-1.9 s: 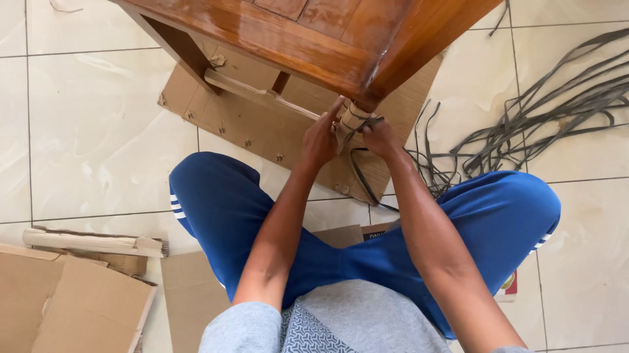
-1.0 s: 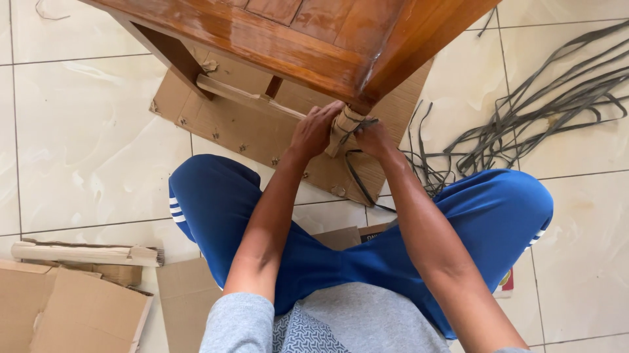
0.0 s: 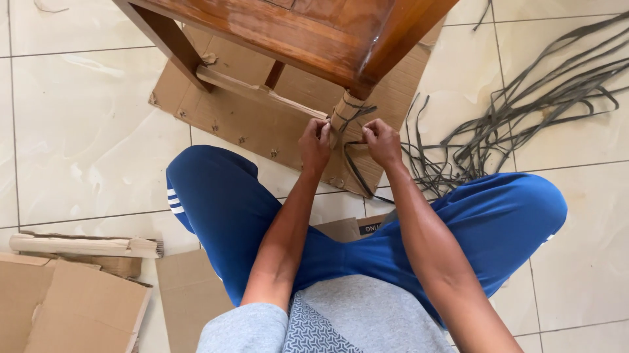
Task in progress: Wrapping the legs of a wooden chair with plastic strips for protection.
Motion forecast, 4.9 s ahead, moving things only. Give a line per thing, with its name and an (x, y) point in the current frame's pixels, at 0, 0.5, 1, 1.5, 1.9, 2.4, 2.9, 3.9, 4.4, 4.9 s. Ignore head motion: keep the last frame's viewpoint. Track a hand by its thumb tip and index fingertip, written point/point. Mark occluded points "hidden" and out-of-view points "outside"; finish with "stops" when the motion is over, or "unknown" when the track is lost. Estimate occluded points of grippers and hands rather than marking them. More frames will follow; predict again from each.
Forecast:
left hand: (327, 124)/(325, 124) (328, 127)/(328, 128) (325, 135)/(319, 128) (328, 132)/(313, 116) (337, 135)/(322, 118) (331, 140)/(330, 113) (326, 143)/(332, 113) (327, 137)/(333, 116) (331, 132)/(330, 132) (327, 125)/(325, 127)
right hand: (364, 127)/(365, 130) (338, 150)/(340, 149) (305, 130)/(309, 128) (308, 102)/(313, 104) (290, 118)/(299, 104) (369, 119)/(371, 119) (353, 114)/(348, 111) (362, 113)/(358, 105) (356, 118)/(357, 121) (358, 125)/(359, 123)

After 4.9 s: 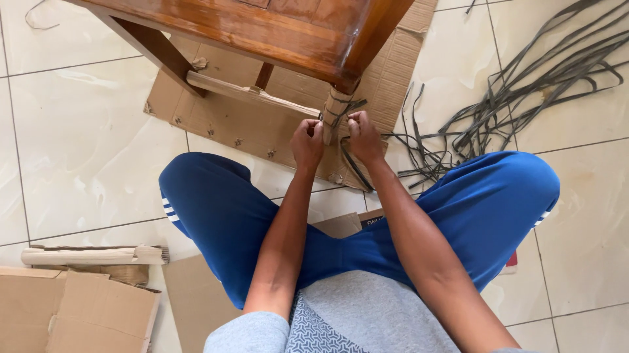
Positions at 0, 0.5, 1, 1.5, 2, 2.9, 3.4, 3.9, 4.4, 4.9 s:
left hand: (320, 122)/(319, 124) (324, 127)/(321, 128) (330, 129)/(331, 129) (319, 129)/(323, 126) (305, 123)/(310, 120) (317, 136)/(323, 135) (329, 136)/(338, 130) (333, 138)/(340, 128) (329, 133)/(335, 125) (327, 135)/(334, 131)
right hand: (352, 120)/(353, 117) (347, 128)/(348, 126) (343, 133)/(345, 138) (357, 130)/(353, 122) (368, 111)/(363, 107) (357, 134)/(346, 125) (358, 131)/(350, 124) (362, 125)/(355, 119) (348, 130)/(343, 130) (339, 132)/(336, 128)

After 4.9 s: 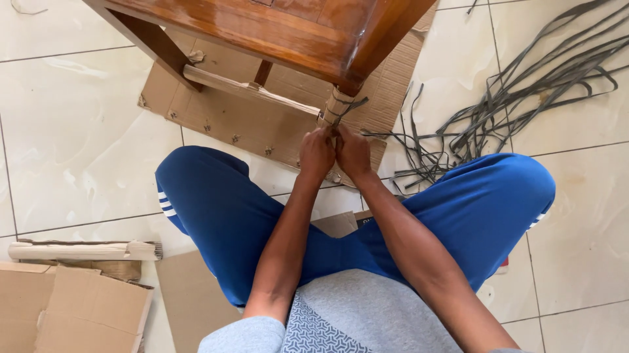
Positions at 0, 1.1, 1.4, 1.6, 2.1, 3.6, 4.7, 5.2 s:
left hand: (327, 136)/(333, 132) (336, 131)/(337, 134) (337, 133)/(336, 130) (338, 133)/(338, 131) (336, 134)/(332, 132) (327, 126)/(328, 126) (322, 123)/(322, 126) (338, 130)/(337, 124)
right hand: (339, 132)/(336, 129) (338, 138)/(338, 141) (350, 125)/(351, 124) (333, 127)/(340, 126) (341, 129)/(339, 123) (335, 128)/(336, 127) (346, 118)/(350, 119) (347, 114)/(352, 113)

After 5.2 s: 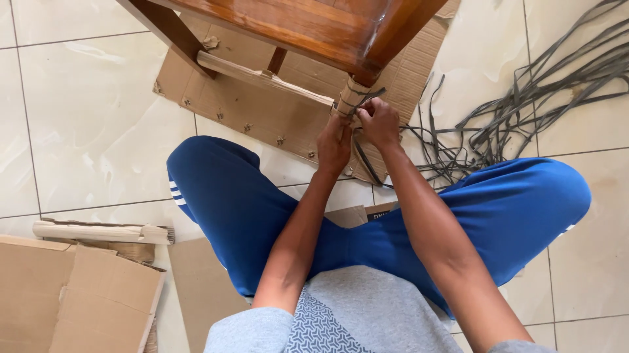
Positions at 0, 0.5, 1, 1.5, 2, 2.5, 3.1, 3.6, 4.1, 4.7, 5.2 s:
right hand: (359, 109)/(364, 109) (358, 117)/(356, 116) (355, 122)/(352, 114) (355, 123)/(354, 116) (354, 122)/(353, 118) (354, 126)/(354, 118) (355, 120)/(361, 121) (355, 120)/(356, 117) (355, 122)/(355, 117) (354, 119)/(355, 117) (353, 120)/(350, 116)

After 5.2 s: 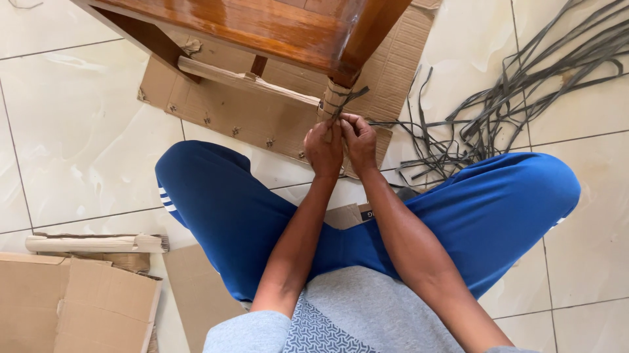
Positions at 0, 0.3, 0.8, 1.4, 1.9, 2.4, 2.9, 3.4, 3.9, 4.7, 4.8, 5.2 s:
left hand: (337, 122)/(335, 120) (342, 134)/(340, 123) (343, 134)/(343, 123) (336, 121)/(340, 123) (335, 121)/(339, 121) (341, 123)/(339, 122) (339, 122)/(335, 123) (338, 122)/(332, 124) stops
right hand: (344, 120)/(340, 116) (347, 119)/(344, 116) (351, 116)/(343, 119) (350, 116)/(341, 119) (350, 115)/(342, 118) (348, 118)/(342, 121) (347, 117)/(343, 119) (350, 119)/(345, 117) (352, 116)/(356, 112) (354, 119)/(361, 118) (354, 121)/(361, 120) (352, 124)/(358, 123)

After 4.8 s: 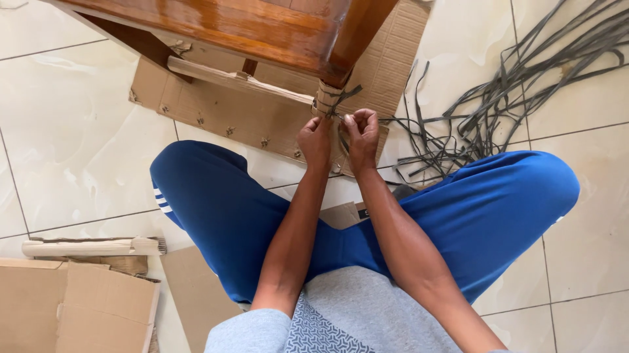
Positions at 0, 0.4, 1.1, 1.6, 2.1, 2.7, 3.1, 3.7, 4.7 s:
left hand: (327, 116)/(330, 118) (327, 118)/(332, 119) (326, 117)/(330, 118) (333, 120)/(334, 121) (334, 117)/(333, 118) (337, 123)/(336, 121) (338, 133)/(336, 129) (343, 136)/(343, 133) (352, 138)/(353, 136)
right hand: (348, 116)/(355, 115) (346, 120)/(352, 118) (344, 121)/(351, 119) (341, 123)/(349, 120) (340, 123)/(347, 122) (341, 126)/(347, 123) (344, 129)/(348, 128) (348, 140)/(349, 140) (422, 133)/(420, 129)

